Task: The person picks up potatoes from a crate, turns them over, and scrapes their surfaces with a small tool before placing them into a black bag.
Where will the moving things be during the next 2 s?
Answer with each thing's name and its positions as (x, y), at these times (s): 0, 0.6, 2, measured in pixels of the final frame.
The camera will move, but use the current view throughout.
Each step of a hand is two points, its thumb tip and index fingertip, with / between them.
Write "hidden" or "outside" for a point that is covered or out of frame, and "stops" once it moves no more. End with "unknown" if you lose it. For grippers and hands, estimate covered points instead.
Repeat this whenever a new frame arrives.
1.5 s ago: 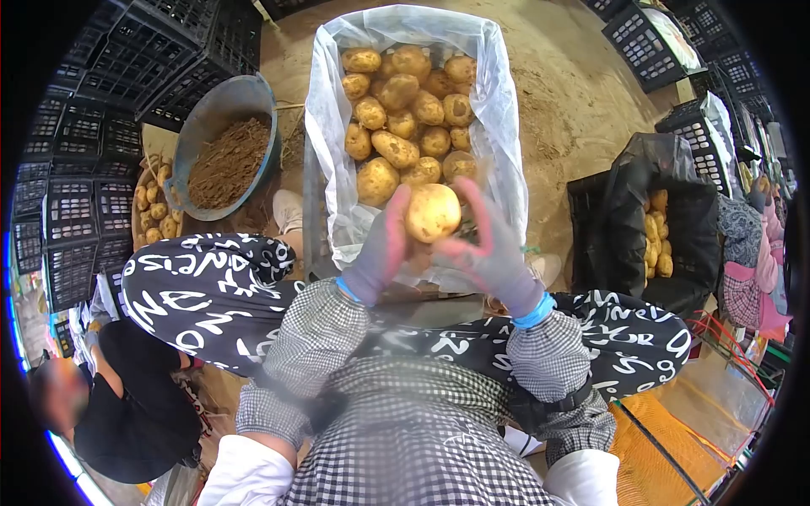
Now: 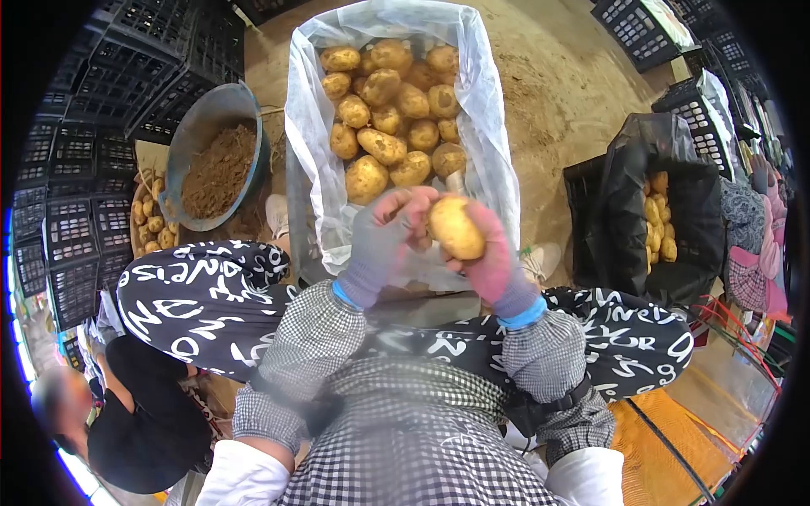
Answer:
yellow potato: (424, 135) (427, 130) (400, 219)
left hand: (417, 201)/(422, 185) (427, 158)/(423, 144) (379, 204)/(399, 188)
right hand: (492, 195)/(455, 200) (666, 217)/(649, 188) (392, 259)/(413, 181)

